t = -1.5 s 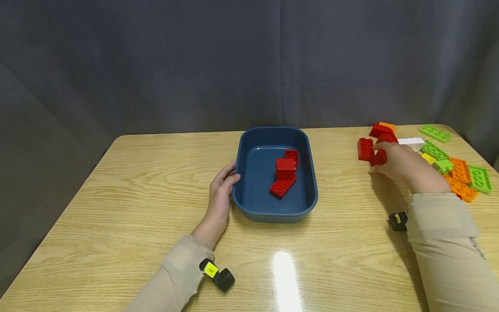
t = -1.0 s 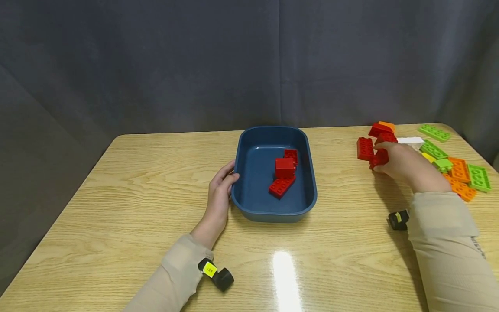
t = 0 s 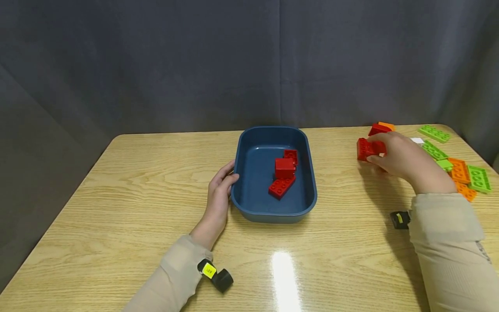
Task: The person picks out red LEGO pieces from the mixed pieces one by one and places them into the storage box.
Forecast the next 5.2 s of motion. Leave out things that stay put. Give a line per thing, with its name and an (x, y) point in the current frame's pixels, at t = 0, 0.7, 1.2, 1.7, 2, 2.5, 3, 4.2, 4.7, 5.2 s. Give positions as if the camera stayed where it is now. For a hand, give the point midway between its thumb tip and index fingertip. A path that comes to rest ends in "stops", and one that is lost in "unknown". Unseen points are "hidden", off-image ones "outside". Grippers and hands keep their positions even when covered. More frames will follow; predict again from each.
small red LEGO brick: (376, 148) (351, 142) (330, 151) (318, 159) (310, 166) (297, 172) (289, 184) (297, 200) stops
right hand: (362, 151) (341, 143) (322, 152) (311, 161) (303, 168) (292, 175) (284, 186) (289, 182) (303, 188) (332, 195)

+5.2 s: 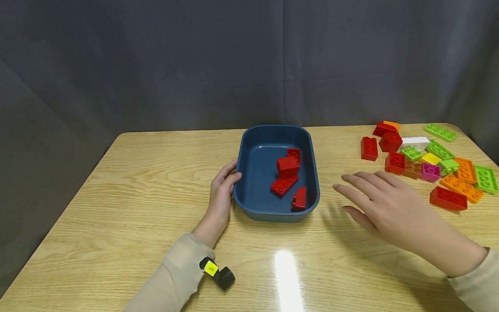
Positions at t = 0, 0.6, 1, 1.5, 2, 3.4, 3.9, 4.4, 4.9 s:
long red LEGO brick: (448, 198) (448, 198) (448, 198) (448, 198) (447, 199) (448, 197) (426, 189) (389, 179) (357, 169)
right hand: (335, 194) (377, 197) (400, 195) (415, 194) (422, 195) (419, 192) (400, 187) (372, 177) (341, 167)

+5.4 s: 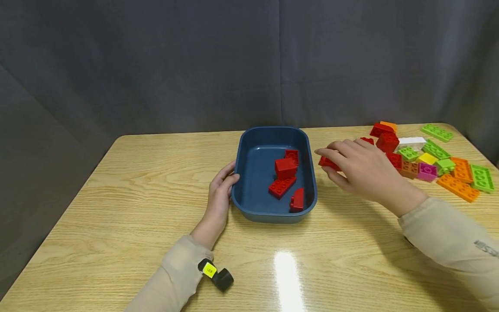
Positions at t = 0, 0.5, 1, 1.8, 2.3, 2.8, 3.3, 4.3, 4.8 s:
long red LEGO brick: (331, 163) (307, 164) (297, 174) (297, 180) stops
right hand: (317, 161) (296, 163) (285, 174) (283, 179) (289, 169) (309, 155) (334, 146) (366, 149) (372, 156)

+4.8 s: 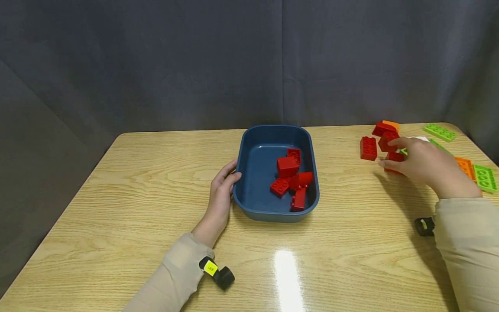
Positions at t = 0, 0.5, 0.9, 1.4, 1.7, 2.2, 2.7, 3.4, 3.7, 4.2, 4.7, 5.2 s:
square red LEGO brick: (395, 161) (394, 159) (392, 160) (391, 160) (391, 159) (388, 154) (381, 148) (354, 147) (339, 148) (324, 155) (305, 169) (292, 181)
right hand: (374, 155) (375, 160) (376, 162) (377, 160) (377, 159) (373, 156) (367, 150) (344, 148) (329, 150) (314, 156) (296, 170) (283, 182)

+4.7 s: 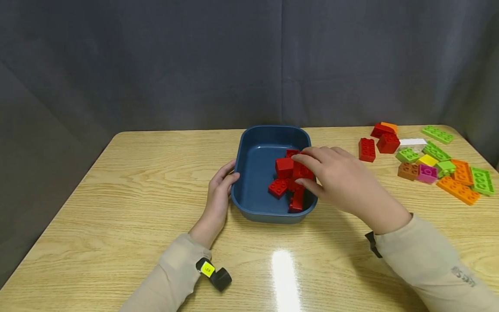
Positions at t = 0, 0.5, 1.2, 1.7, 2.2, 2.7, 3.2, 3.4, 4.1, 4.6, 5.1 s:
square red LEGO brick: (303, 170) (291, 182) (285, 190) (266, 202) stops
right hand: (294, 171) (282, 183) (279, 191) (279, 191) (280, 185) (297, 169) (315, 155) (323, 152) (345, 143) (350, 148) (350, 147)

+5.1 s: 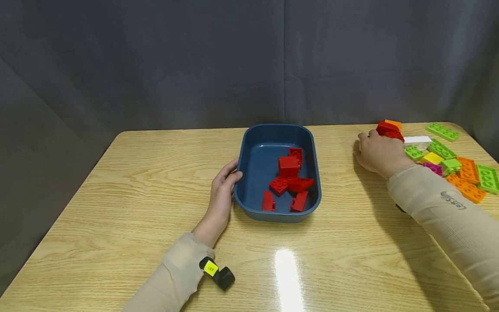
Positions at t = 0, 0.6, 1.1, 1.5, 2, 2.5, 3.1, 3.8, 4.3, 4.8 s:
rectangular red LEGO brick: hidden hidden hidden hidden (345, 142) (338, 144) (329, 149) (310, 161) (295, 171) (282, 181)
right hand: (354, 146) (355, 145) (356, 145) (347, 143) (336, 142) (330, 144) (319, 149) (298, 160) (283, 170) (276, 178)

